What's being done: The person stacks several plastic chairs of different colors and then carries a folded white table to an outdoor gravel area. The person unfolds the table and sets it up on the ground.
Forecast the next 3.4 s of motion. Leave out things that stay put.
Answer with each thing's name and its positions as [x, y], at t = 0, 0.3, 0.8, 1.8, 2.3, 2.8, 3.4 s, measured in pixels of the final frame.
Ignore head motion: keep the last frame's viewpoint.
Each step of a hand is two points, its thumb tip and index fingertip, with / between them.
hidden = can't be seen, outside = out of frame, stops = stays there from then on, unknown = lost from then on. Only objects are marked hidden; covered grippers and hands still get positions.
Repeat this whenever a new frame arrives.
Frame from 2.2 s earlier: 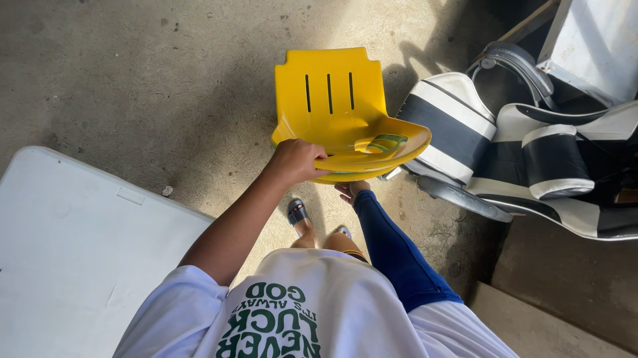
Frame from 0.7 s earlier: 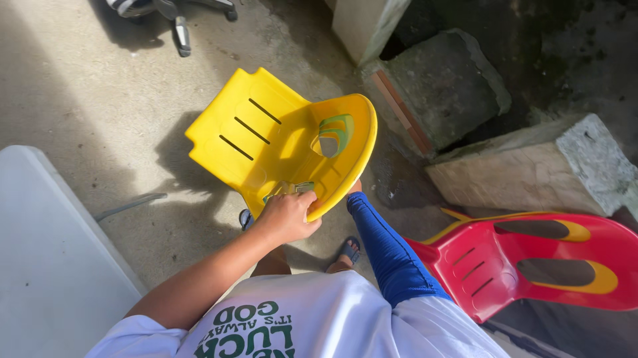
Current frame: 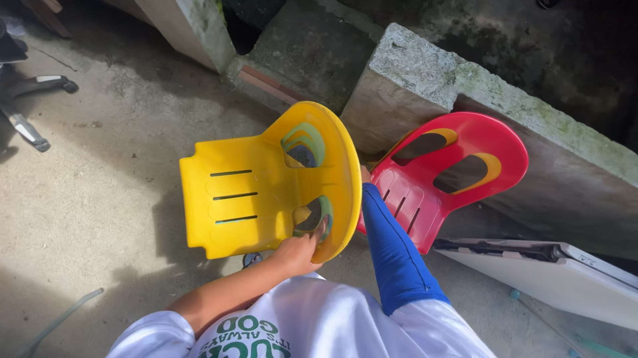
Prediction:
stack of yellow and mint plastic chairs: [271, 191] [265, 187] [252, 185] stops
red chair nested on a yellow chair: [434, 184] [434, 184] [429, 181] [405, 237] [372, 265] [414, 263] [502, 266]
left hand: [320, 260]/[322, 215] [324, 263]/[318, 216] [405, 195]/[394, 151] [396, 254]/[389, 242] [353, 291]/[326, 274] [409, 274]/[407, 255] [500, 300]/[476, 284]
right hand: [344, 165]/[343, 172] [396, 228]/[388, 243] [510, 189]/[512, 196] [481, 241]/[489, 235] [418, 337]/[417, 304] [517, 301]/[516, 286] outside

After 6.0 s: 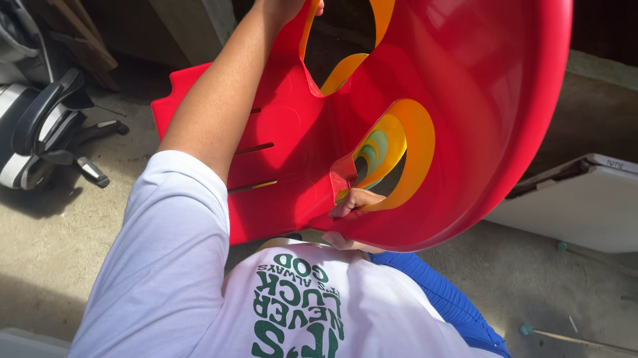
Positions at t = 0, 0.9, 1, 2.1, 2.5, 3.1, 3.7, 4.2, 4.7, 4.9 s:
stack of yellow and mint plastic chairs: [377, 151] [377, 151] [377, 151] [377, 151] [373, 159] [365, 98] [469, 164] [524, 107] [500, 90] [524, 104]
red chair nested on a yellow chair: [349, 124] [337, 133] [333, 126] [332, 135] [324, 149] [338, 141] [418, 141] [474, 130] [456, 132] [479, 112]
left hand: outside/[321, 2] [230, 150]/[239, 160] [231, 147]/[242, 158] [399, 173]/[390, 151] [402, 185]/[392, 155] [435, 150]/[429, 145] [529, 173]/[517, 167] [598, 104]/[581, 102] [580, 70]/[547, 69] [570, 144]/[534, 135]
right hand: [333, 238]/[352, 221] [421, 104]/[455, 83] [402, 88]/[421, 70] [414, 134]/[397, 149] [374, 134]/[359, 151] [392, 131]/[378, 150] [476, 142]/[455, 159] outside/[589, 63] [581, 42]/[584, 26] [621, 53]/[617, 42]

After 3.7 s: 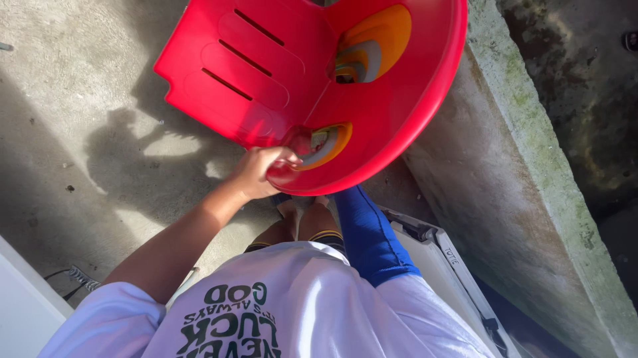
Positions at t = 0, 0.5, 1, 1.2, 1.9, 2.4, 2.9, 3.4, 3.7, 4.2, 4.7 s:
stack of yellow and mint plastic chairs: [321, 144] [424, 137] [428, 101] [433, 138] [383, 186] stops
red chair nested on a yellow chair: [314, 85] [353, 111] [338, 97] [379, 98] [313, 114] stops
folded white table marked TOTIE: [444, 283] [444, 283] [444, 283] [444, 283] [444, 283] [444, 283] [444, 283] [470, 331] [474, 338] [473, 340] [450, 343]
left hand: [299, 181]/[298, 165] [446, 178]/[440, 163] [481, 129]/[458, 99] [391, 197]/[381, 162] [266, 208]/[271, 203] outside/[395, 347] outside [471, 324]/[487, 311] [471, 320]/[479, 306] [477, 338]/[467, 319] [459, 354]/[442, 331]
right hand: [347, 129]/[325, 132] [545, 160]/[494, 127] [502, 86]/[525, 64] [523, 138]/[534, 121] [344, 277]/[392, 266] outside outside outside outside outside outside

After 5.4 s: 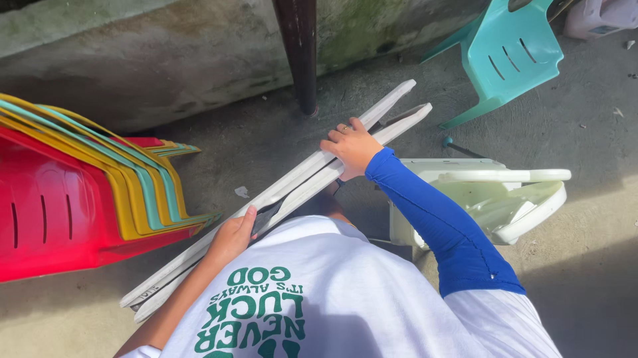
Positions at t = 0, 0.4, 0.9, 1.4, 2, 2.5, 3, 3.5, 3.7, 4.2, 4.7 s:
folded white table marked TOTIE: [279, 202] [255, 274] [251, 321] [228, 353] outside outside outside outside outside outside outside
left hand: [250, 207]/[252, 236] [216, 289]/[227, 318] [194, 338]/[199, 356] [202, 350]/outside outside/[303, 349] outside outside outside outside outside outside
right hand: [345, 174]/[326, 146] [311, 239]/[288, 219] [298, 327]/[290, 293] outside outside outside outside outside outside outside outside

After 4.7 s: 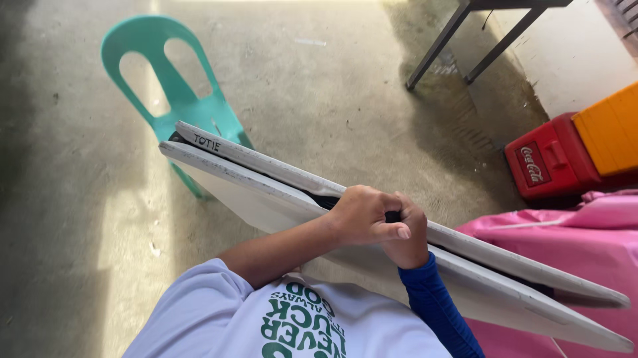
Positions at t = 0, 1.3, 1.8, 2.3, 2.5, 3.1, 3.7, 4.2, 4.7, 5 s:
folded white table marked TOTIE: [379, 239] outside outside outside outside outside outside outside outside outside
left hand: [408, 235]/[396, 212] outside outside outside outside outside outside outside outside outside
right hand: [373, 212]/[386, 211] outside outside outside outside outside outside outside outside outside

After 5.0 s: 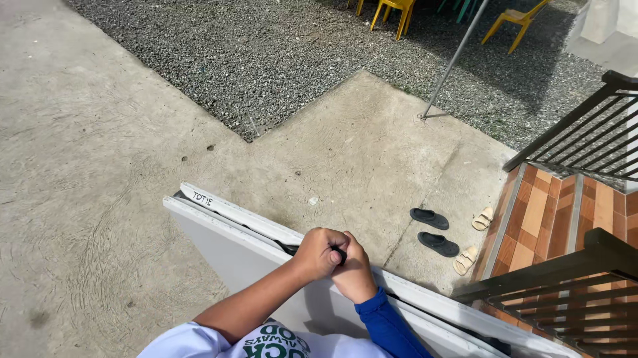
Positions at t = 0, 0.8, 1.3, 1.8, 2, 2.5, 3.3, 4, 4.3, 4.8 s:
folded white table marked TOTIE: [344, 280] [317, 42] outside outside outside outside outside outside outside outside
left hand: [339, 258]/[333, 252] [311, 8]/[312, 31] outside outside outside outside outside outside outside outside
right hand: [325, 251]/[332, 238] [307, 40]/[310, 33] outside outside outside outside outside outside outside outside

